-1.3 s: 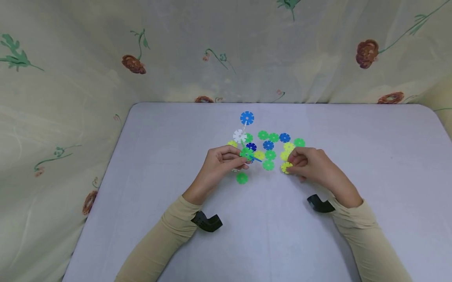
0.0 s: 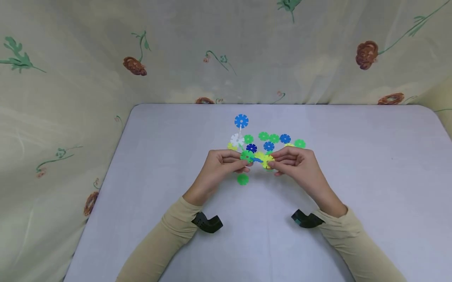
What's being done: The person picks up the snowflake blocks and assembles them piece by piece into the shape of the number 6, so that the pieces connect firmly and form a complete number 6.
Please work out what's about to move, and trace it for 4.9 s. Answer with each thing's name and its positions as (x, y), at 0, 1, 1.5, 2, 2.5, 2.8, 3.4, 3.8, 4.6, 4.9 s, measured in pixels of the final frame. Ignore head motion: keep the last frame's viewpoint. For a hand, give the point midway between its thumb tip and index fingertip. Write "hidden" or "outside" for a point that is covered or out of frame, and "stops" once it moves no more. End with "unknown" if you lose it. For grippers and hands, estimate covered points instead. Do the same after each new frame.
multicolored snowflake block chain: (244, 150) (240, 151) (239, 151) (238, 152) (239, 152) (240, 151) (241, 148) (239, 149) (234, 147) (233, 146)
yellow snowflake block: (267, 161) (264, 162) (262, 163) (262, 163) (262, 163) (261, 162) (260, 161) (257, 161) (251, 159) (250, 159)
right hand: (272, 160) (268, 162) (267, 162) (266, 163) (266, 163) (267, 162) (266, 160) (261, 164) (268, 164) (268, 165)

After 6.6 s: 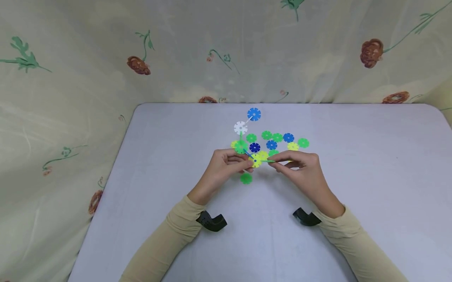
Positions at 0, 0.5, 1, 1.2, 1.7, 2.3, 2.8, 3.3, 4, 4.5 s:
yellow snowflake block: hidden (290, 154) (290, 154) (290, 154) (290, 154) (290, 154) (290, 154) (291, 155) (289, 160) (277, 156)
right hand: (273, 163) (270, 165) (269, 165) (269, 164) (271, 164) (273, 162) (287, 155) (289, 155) (289, 157) (280, 155)

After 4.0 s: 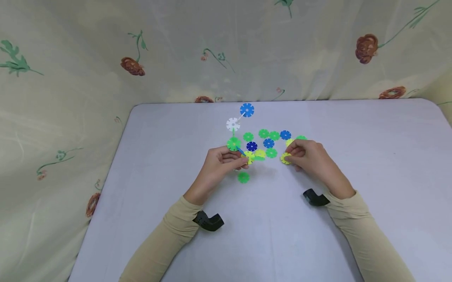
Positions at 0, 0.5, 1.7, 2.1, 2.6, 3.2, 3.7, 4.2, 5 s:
multicolored snowflake block chain: (234, 143) (232, 142) (233, 144) (232, 146) (231, 142) (232, 137) (228, 134) (221, 130) (218, 124)
yellow snowflake block: (249, 157) (248, 156) (248, 158) (247, 159) (246, 156) (245, 153) (238, 152) (229, 148) (224, 144)
green snowflake block: (259, 158) (258, 157) (258, 159) (256, 160) (255, 158) (254, 155) (247, 155) (239, 151) (234, 147)
yellow snowflake block: (285, 158) (273, 155) (268, 158) (266, 159) (265, 159) (263, 158) (258, 158) (249, 154) (244, 150)
left hand: (250, 158) (248, 157) (250, 159) (249, 160) (248, 157) (248, 155) (252, 158) (249, 155) (244, 151)
right hand: (286, 156) (277, 154) (272, 157) (270, 157) (269, 156) (269, 158) (262, 158) (254, 154) (243, 163)

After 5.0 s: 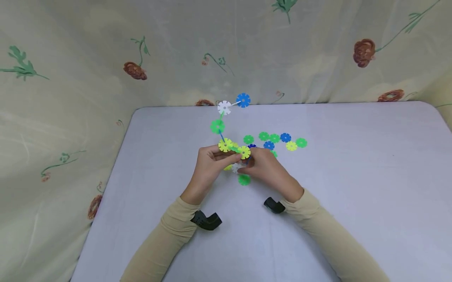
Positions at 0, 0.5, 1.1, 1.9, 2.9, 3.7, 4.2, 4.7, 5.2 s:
multicolored snowflake block chain: (218, 126) (218, 126) (219, 126) (223, 127) (230, 125) (230, 126) (230, 123) (231, 120) (227, 119)
white snowflake block: (237, 168) (237, 168) (247, 165) (260, 154) (256, 160) (253, 159) (253, 157) (253, 155) (252, 153)
right hand: (243, 165) (239, 166) (250, 164) (265, 154) (262, 160) (259, 160) (259, 158) stops

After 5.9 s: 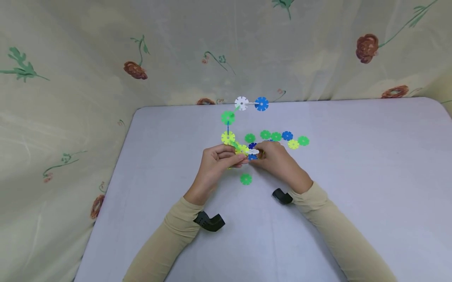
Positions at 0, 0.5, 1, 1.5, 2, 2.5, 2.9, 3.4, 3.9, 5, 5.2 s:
multicolored snowflake block chain: (228, 118) (228, 118) (227, 117) (228, 117) (227, 117) (229, 119) (230, 122) (230, 118) (236, 115) (238, 112) (237, 111)
yellow snowflake block: (228, 138) (228, 138) (227, 136) (228, 137) (227, 137) (228, 140) (229, 141) (228, 137) (230, 133) (228, 126) (227, 125)
green snowflake block: (235, 145) (235, 145) (234, 143) (235, 144) (235, 144) (236, 147) (236, 148) (235, 145) (235, 142) (230, 135) (230, 134)
yellow snowflake block: (242, 150) (242, 150) (241, 149) (242, 149) (242, 150) (242, 152) (243, 154) (241, 150) (240, 149) (232, 144) (232, 143)
white snowflake block: (254, 152) (253, 151) (252, 150) (253, 151) (252, 151) (252, 154) (252, 155) (250, 153) (249, 153) (241, 150) (240, 150)
blue snowflake block: (253, 157) (254, 159) (262, 153) (266, 150) (265, 152) (263, 154) (261, 157) (260, 153) (259, 155) (249, 154) (248, 153)
right hand: (254, 158) (255, 158) (265, 152) (269, 150) (269, 152) (267, 155) (265, 157) (267, 153) (266, 156) (261, 157) (265, 156)

